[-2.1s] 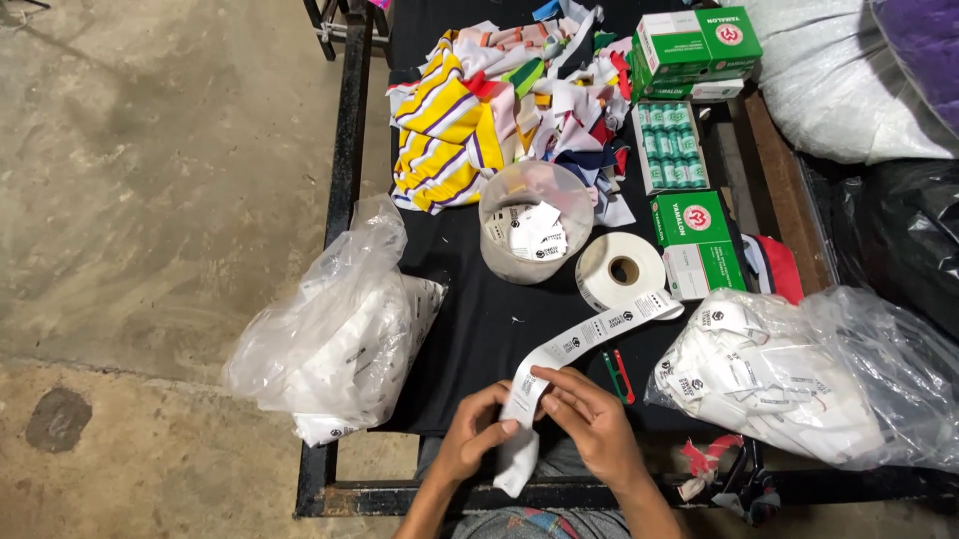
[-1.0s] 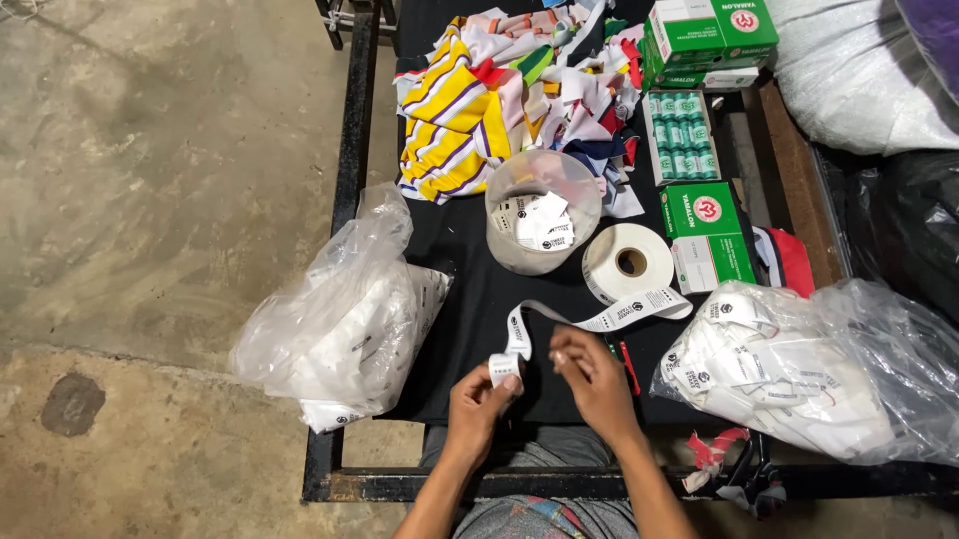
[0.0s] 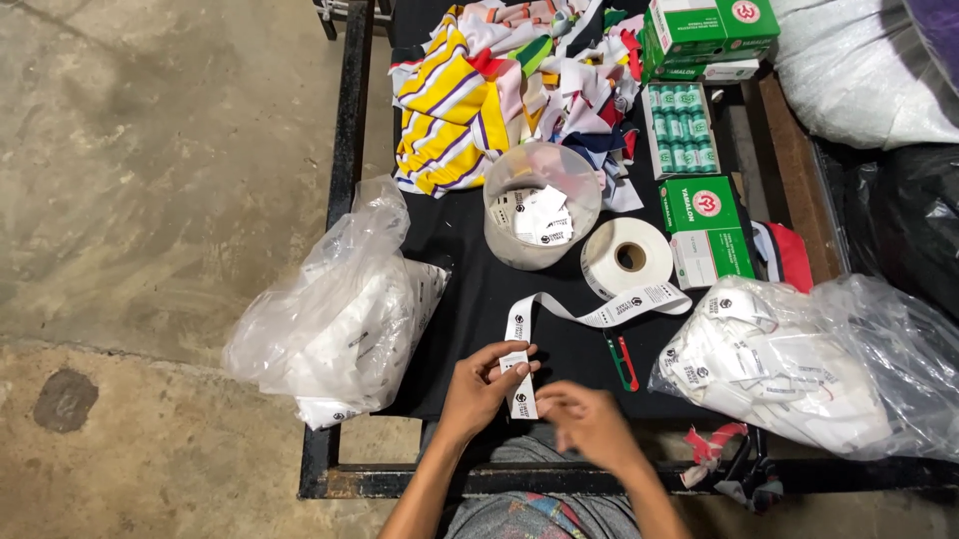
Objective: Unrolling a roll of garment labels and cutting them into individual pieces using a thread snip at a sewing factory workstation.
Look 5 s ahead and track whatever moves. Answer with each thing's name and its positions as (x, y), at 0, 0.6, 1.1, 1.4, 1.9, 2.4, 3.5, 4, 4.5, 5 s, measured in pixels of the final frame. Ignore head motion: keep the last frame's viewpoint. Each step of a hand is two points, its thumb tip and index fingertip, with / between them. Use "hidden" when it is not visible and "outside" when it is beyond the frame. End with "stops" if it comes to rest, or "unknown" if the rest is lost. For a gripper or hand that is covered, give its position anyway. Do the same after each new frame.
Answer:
red and green thread snip: (620, 359) (614, 359) (556, 364) (556, 366) (548, 372) (546, 377) stops
left hand: (529, 367)/(532, 347) (539, 379)/(541, 351) (534, 373)/(540, 351) (534, 374)/(537, 353) (538, 383)/(541, 359) stops
right hand: (541, 404)/(536, 402) (615, 358)/(612, 345) (556, 374)/(543, 356) (558, 378)/(548, 366) (558, 380)/(546, 376) stops

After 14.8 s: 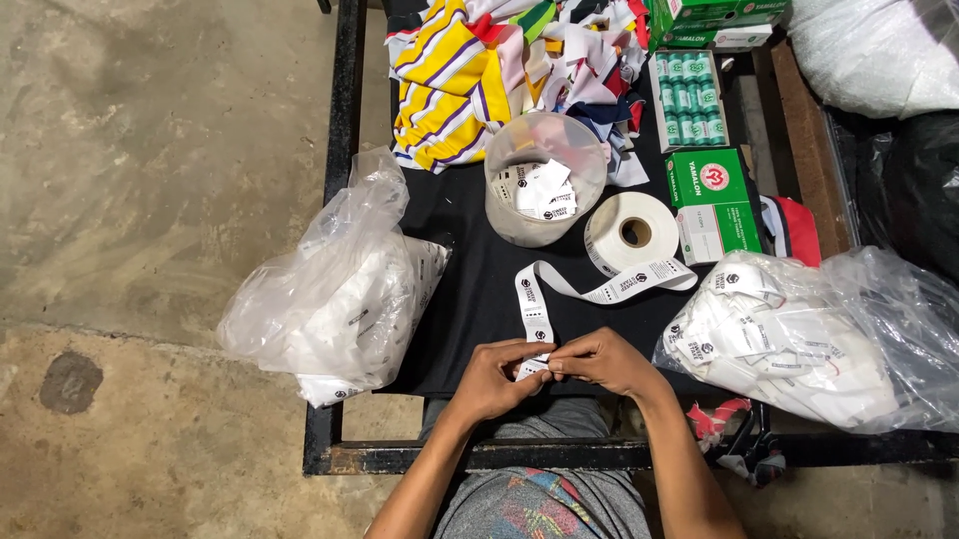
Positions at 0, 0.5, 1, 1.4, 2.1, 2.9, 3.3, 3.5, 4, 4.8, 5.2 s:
red and green thread snip: (550, 359) (549, 359) (549, 360) (556, 357) (514, 340) (486, 341) (503, 358) (505, 358) (513, 355) (516, 358) (520, 360)
left hand: (546, 377)/(556, 350) (545, 379)/(555, 351) (545, 379)/(556, 350) (543, 371)/(552, 339) (532, 336)/(517, 377) (495, 342)/(510, 322) (507, 357)/(516, 349) (508, 362)/(514, 354) (518, 357)/(528, 356) (522, 366)/(529, 361) (521, 368)/(527, 363)
right hand: (555, 367)/(542, 359) (556, 367)/(543, 361) (551, 364)/(538, 359) (561, 369)/(549, 355) (554, 343)/(556, 331) (533, 375)/(532, 344) stops

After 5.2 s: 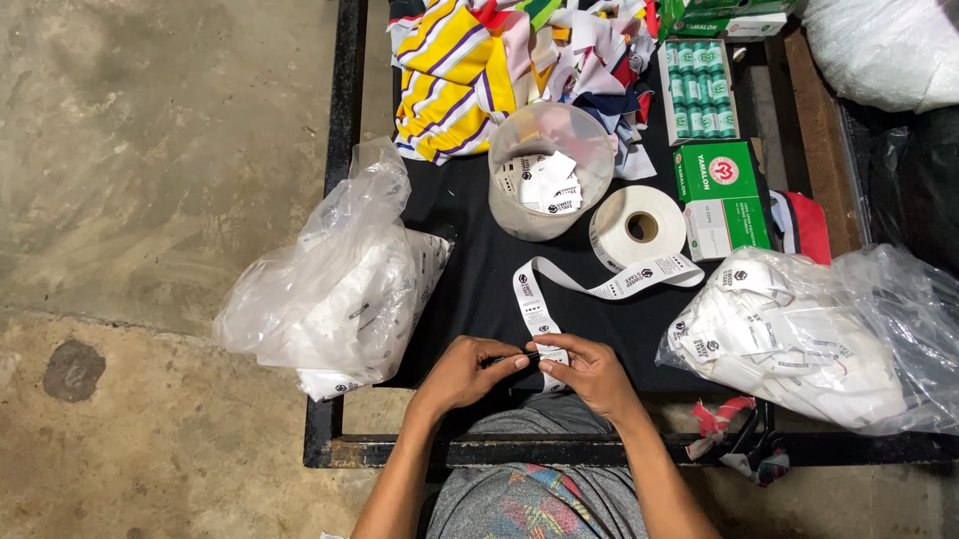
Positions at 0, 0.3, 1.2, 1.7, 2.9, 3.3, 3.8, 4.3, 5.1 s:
red and green thread snip: (523, 356) (525, 358) (525, 357) (526, 356) (525, 356) (513, 343) (487, 341) (483, 338) (478, 334)
small stack of white labels: hidden hidden hidden hidden hidden hidden (542, 370) (530, 337) (552, 302)
left hand: (524, 364)/(531, 359) (524, 364)/(533, 358) (525, 363)/(534, 361) (525, 363)/(535, 361) (525, 361)/(536, 359) (516, 344)/(527, 348) (508, 339)/(498, 354) (528, 346)/(493, 355) (501, 315)/(485, 337)
right hand: (541, 366)/(534, 337) (538, 369)/(532, 337) (537, 369)/(530, 335) (536, 369)/(531, 336) (532, 372)/(525, 336) (540, 354)/(533, 320) (545, 365)/(562, 307) (546, 358)/(565, 314) (553, 332)/(549, 289)

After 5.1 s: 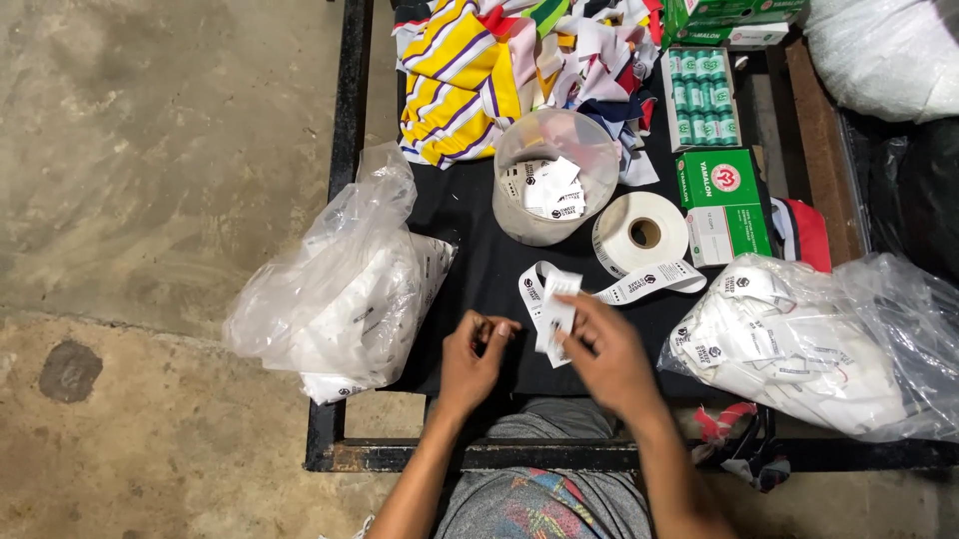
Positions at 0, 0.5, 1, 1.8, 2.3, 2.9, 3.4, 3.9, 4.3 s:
white printed label strip: (595, 296) (595, 296) (595, 296) (576, 297) (590, 306) (571, 316) (563, 318) (566, 318) (582, 315)
red and green thread snip: (482, 340) (505, 347) (509, 348) (490, 334) (496, 356) (488, 346) (482, 354) (484, 352) (505, 370)
small stack of white labels: (557, 308) (559, 157) (543, 201) (557, 193) stops
left hand: (505, 321)/(490, 343) (521, 342)/(509, 352) (517, 343)/(510, 352) (502, 321)/(514, 321) (529, 350)/(517, 367) (521, 338)/(519, 345) (512, 341)/(514, 348) (512, 341)/(515, 349) (535, 367)/(525, 382)
right hand: (558, 338)/(554, 296) (562, 187)/(551, 142) (544, 201)/(536, 195) (542, 322)/(531, 306) (549, 371)/(549, 341) (536, 379)/(548, 333) (547, 387)/(559, 388) (550, 383)/(567, 394) (553, 367)/(548, 346)

